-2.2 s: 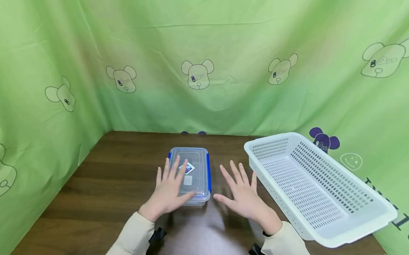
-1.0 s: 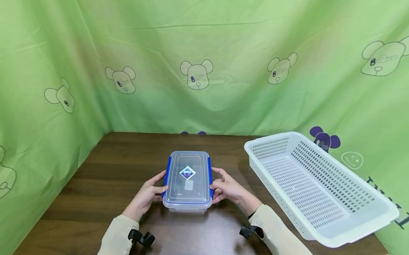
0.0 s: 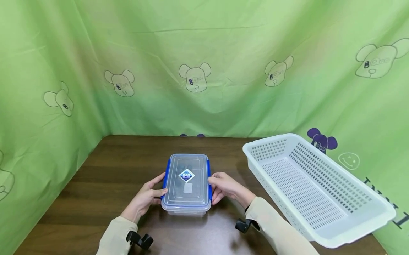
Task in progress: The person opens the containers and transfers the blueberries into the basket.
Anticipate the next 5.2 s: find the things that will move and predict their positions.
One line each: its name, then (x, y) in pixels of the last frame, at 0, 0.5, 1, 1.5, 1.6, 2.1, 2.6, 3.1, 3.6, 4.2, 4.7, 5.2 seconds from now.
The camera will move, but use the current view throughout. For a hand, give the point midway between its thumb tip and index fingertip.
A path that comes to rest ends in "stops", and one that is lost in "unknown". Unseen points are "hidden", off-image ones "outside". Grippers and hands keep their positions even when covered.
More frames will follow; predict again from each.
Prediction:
right hand: (219, 185) (218, 182) (217, 183) (223, 183) (224, 179) (216, 175) (215, 175) (215, 175) (215, 175) (216, 175) (219, 176) (221, 182)

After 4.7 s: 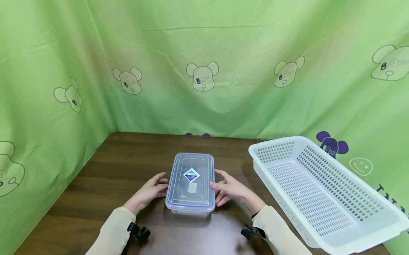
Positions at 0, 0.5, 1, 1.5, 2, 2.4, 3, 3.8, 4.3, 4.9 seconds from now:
clear plastic lid with diamond label: (192, 180) (192, 180) (192, 179) (191, 175) (180, 176) (163, 180) (136, 194) (123, 212) stops
left hand: (178, 180) (179, 182) (180, 182) (179, 180) (166, 181) (152, 185) (120, 203) (106, 220) unknown
right hand: (223, 177) (225, 183) (225, 182) (224, 179) (214, 176) (198, 181) (173, 195) (156, 219) (158, 224) (170, 202)

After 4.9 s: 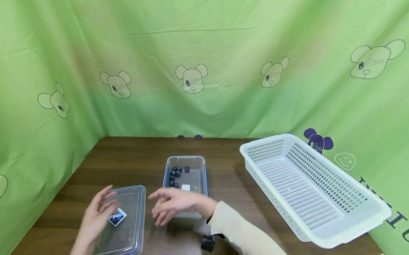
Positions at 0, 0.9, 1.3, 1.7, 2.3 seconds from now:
blueberry: (171, 195) (171, 195) (171, 196) (171, 197) (183, 174)
left hand: (128, 195) (170, 197) stops
right hand: (163, 206) (181, 189) (182, 194) (182, 194) (193, 173)

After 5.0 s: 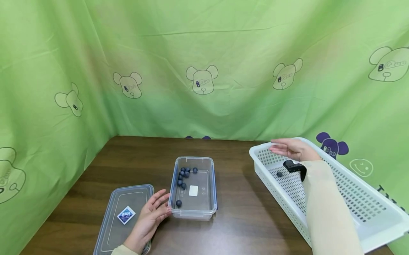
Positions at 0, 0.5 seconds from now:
right hand: (282, 143) (246, 139)

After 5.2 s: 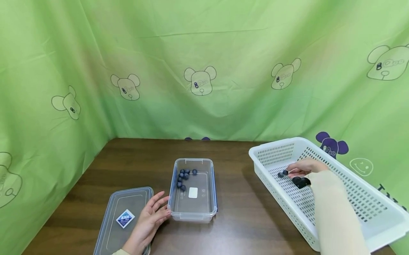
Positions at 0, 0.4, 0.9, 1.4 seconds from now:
blueberry: (286, 172) (289, 171) (295, 170) (301, 169)
right hand: (297, 171) (293, 163) (278, 142) (244, 145)

